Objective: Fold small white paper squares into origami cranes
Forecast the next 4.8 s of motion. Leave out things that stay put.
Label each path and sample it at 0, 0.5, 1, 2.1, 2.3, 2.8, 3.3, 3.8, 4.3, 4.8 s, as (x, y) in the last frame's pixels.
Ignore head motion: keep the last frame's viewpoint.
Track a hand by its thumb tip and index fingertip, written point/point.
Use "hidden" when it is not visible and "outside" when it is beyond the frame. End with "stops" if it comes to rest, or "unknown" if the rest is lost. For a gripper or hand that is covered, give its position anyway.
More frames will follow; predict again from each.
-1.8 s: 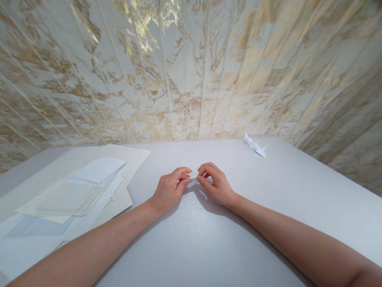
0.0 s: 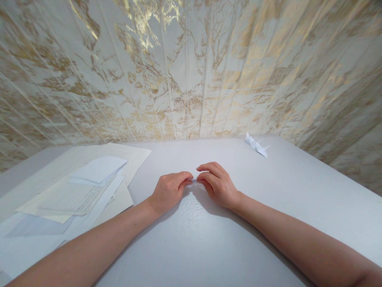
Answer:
left hand: (190, 180)/(193, 181) (190, 182)/(195, 183) (186, 181)/(192, 186) (191, 178)/(192, 184) (190, 179)/(193, 178) (189, 180)/(190, 183) (186, 181)/(186, 186) (189, 182)/(192, 186) (187, 179)/(187, 180) (188, 178)/(187, 178)
right hand: (201, 178)/(197, 182) (202, 179)/(200, 183) (197, 183)/(195, 186) (193, 181)/(197, 170) (195, 179)/(196, 174) (196, 180)/(196, 176) (195, 180)/(195, 177) (197, 184)/(195, 175) (198, 178)/(198, 175) (197, 180)/(199, 175)

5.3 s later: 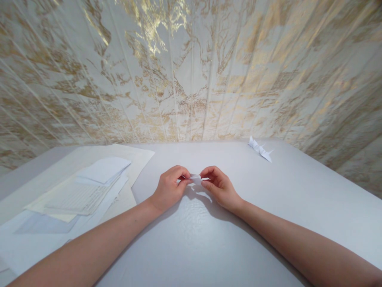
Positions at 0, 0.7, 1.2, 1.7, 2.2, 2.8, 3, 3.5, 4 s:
left hand: (190, 178)/(189, 181) (191, 178)/(191, 178) (191, 184)/(192, 187) (196, 181)/(195, 177) (199, 190)/(196, 182) (190, 180)/(196, 180) (188, 180)/(196, 179) (196, 182)/(197, 177) (192, 179)/(197, 176)
right hand: (201, 183)/(203, 177) (203, 186)/(201, 190) (203, 190)/(203, 191) (204, 181)/(207, 183) (204, 179)/(209, 182) (200, 181)/(206, 184) (202, 178)/(205, 180) (204, 177)/(208, 173) (202, 181)/(203, 179)

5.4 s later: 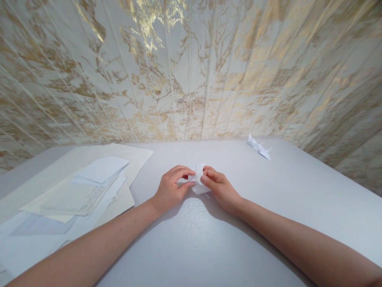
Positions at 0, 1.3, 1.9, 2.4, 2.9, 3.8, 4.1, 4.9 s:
partly folded white origami paper: (199, 180) (198, 182) (198, 182) (200, 183) (196, 189) (201, 167) (199, 170) (202, 168)
left hand: (193, 181)/(195, 175) (193, 180)/(198, 177) (194, 181)/(197, 176) (195, 181)/(195, 181) (193, 175)/(192, 176) (193, 174)/(190, 177) (195, 175)/(191, 182) (192, 180)/(190, 177)
right hand: (199, 176)/(200, 185) (196, 183)/(196, 180) (201, 175)/(202, 180) (201, 175)/(201, 177) (198, 181)/(198, 178) (202, 176)/(205, 173) (203, 175)/(204, 172) (205, 173)/(207, 167)

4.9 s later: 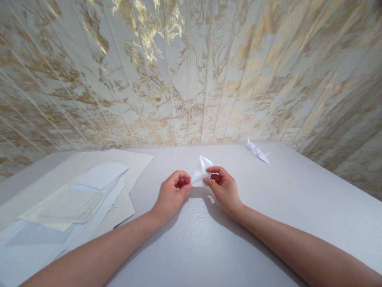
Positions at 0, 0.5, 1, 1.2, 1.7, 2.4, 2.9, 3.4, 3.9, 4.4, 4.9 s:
partly folded white origami paper: (201, 173) (201, 173) (201, 172) (201, 172) (200, 172) (194, 176) (193, 179) (196, 177) (195, 174) (194, 177) (194, 177)
left hand: (192, 186)/(190, 182) (193, 186)/(190, 182) (193, 186)/(190, 180) (193, 186)/(191, 180) (194, 184)/(195, 183) (192, 183)/(194, 184) (189, 181)/(190, 183) (194, 182)/(187, 173) (190, 182)/(181, 171) (195, 184)/(193, 183) (193, 181)/(195, 181)
right hand: (204, 178)/(207, 173) (204, 181)/(206, 173) (203, 181)/(207, 173) (203, 181)/(206, 174) (201, 185)/(202, 178) (199, 187)/(198, 184) (201, 187)/(197, 187) (202, 185)/(198, 186) (202, 183)/(205, 176) (202, 184)/(201, 183) (202, 183)/(202, 179)

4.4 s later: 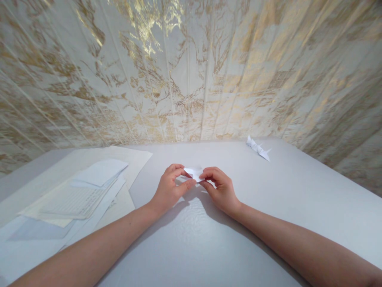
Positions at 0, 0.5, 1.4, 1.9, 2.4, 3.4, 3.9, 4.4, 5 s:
left hand: (194, 180)/(193, 180) (193, 177)/(195, 178) (191, 174)/(191, 175) (192, 179)/(188, 178) (192, 181)/(196, 182) (185, 174)/(192, 171) (183, 173)/(190, 178) (190, 181)/(193, 179) (187, 181)/(194, 185)

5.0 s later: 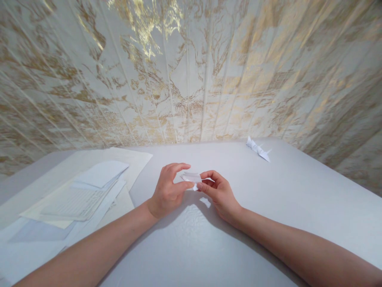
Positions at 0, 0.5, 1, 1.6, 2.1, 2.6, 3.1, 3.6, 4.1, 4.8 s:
partly folded white origami paper: (192, 179) (194, 175) (192, 176) (193, 175) (193, 178) (192, 180) (198, 172) (197, 172) (197, 172) (194, 176)
left hand: (187, 182)/(194, 186) (188, 180)/(188, 173) (187, 178)/(189, 179) (190, 179)/(191, 180) (193, 181)/(193, 178) (193, 181)/(186, 182) (192, 184)/(195, 179) (187, 180)/(195, 180) (190, 178)/(191, 182) (189, 180)/(192, 185)
right hand: (198, 184)/(202, 180) (201, 182)/(204, 181) (198, 183)/(201, 182) (203, 182)/(199, 184) (204, 181)/(200, 183) (202, 183)/(200, 184) (204, 177)/(205, 177) (203, 178)/(204, 179) (202, 179)/(203, 181) (203, 184)/(200, 188)

